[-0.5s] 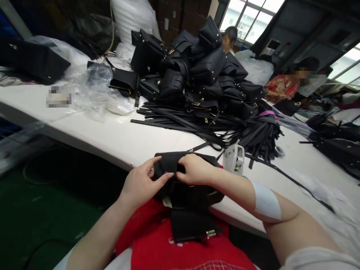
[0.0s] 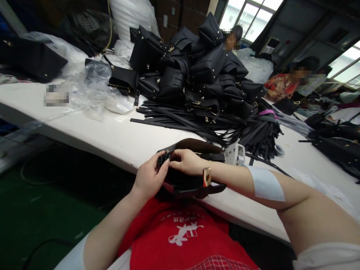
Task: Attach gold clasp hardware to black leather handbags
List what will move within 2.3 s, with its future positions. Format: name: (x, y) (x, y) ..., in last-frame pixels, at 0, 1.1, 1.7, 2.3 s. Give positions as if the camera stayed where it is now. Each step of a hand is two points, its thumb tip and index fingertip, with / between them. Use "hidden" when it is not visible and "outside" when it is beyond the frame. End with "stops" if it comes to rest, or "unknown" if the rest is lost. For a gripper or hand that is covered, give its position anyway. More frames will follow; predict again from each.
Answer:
black leather handbag with gold clasp: (190, 174) (185, 170) (184, 166) (182, 161)
right hand: (167, 164)/(166, 161) (170, 158)/(175, 160) unknown

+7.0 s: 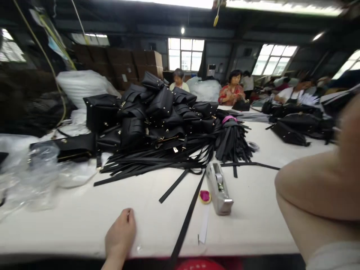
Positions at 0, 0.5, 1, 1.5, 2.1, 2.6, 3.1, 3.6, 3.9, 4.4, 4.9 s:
black leather handbag with gold clasp: (168, 140) (168, 140) (168, 140) (165, 138) (162, 159) (162, 200) stops

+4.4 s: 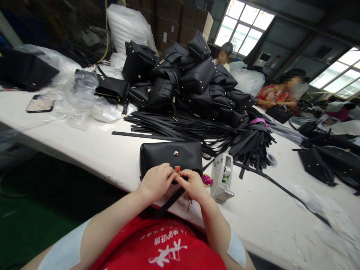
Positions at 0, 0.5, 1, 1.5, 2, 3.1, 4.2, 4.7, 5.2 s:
left hand: (174, 172)/(172, 178) (174, 171)/(172, 172) (173, 174)/(171, 178) (171, 171)/(171, 174) (174, 169)/(167, 169) (171, 184)/(167, 173) (177, 157)/(177, 152) (173, 155)/(175, 155) (176, 154)/(174, 155)
right hand: (175, 178)/(173, 180) (173, 181)/(171, 181) (173, 179)/(173, 181) (174, 174)/(175, 179) (172, 175)/(172, 178) (175, 167)/(174, 177) (178, 177)/(178, 187) stops

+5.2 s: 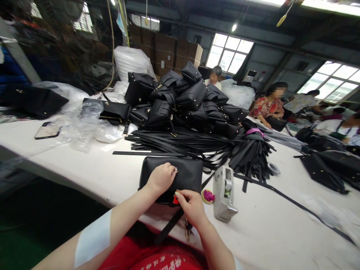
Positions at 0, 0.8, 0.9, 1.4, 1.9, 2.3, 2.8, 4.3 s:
right hand: (177, 194)/(177, 204) (177, 194)/(178, 204) (177, 194)/(178, 205) (176, 194)/(177, 203) (177, 194)/(179, 204) (177, 194)/(178, 205) (177, 194)/(179, 205) (177, 177)/(174, 167)

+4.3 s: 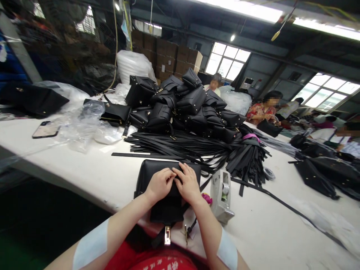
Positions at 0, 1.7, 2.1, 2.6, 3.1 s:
black leather handbag with gold clasp: (168, 184) (166, 181) (166, 180) (165, 175) (164, 178)
left hand: (172, 176)/(175, 179) (112, 202)/(120, 201) (159, 211)/(161, 208) (178, 204)/(176, 205) (165, 215)/(167, 213)
right hand: (176, 179)/(173, 170) (173, 163)/(176, 168) stops

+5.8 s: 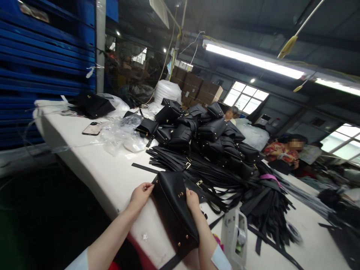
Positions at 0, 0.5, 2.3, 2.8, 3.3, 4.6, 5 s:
black leather handbag with gold clasp: (175, 207) (176, 210) (174, 206) (183, 225) (188, 227) (165, 242) (162, 247)

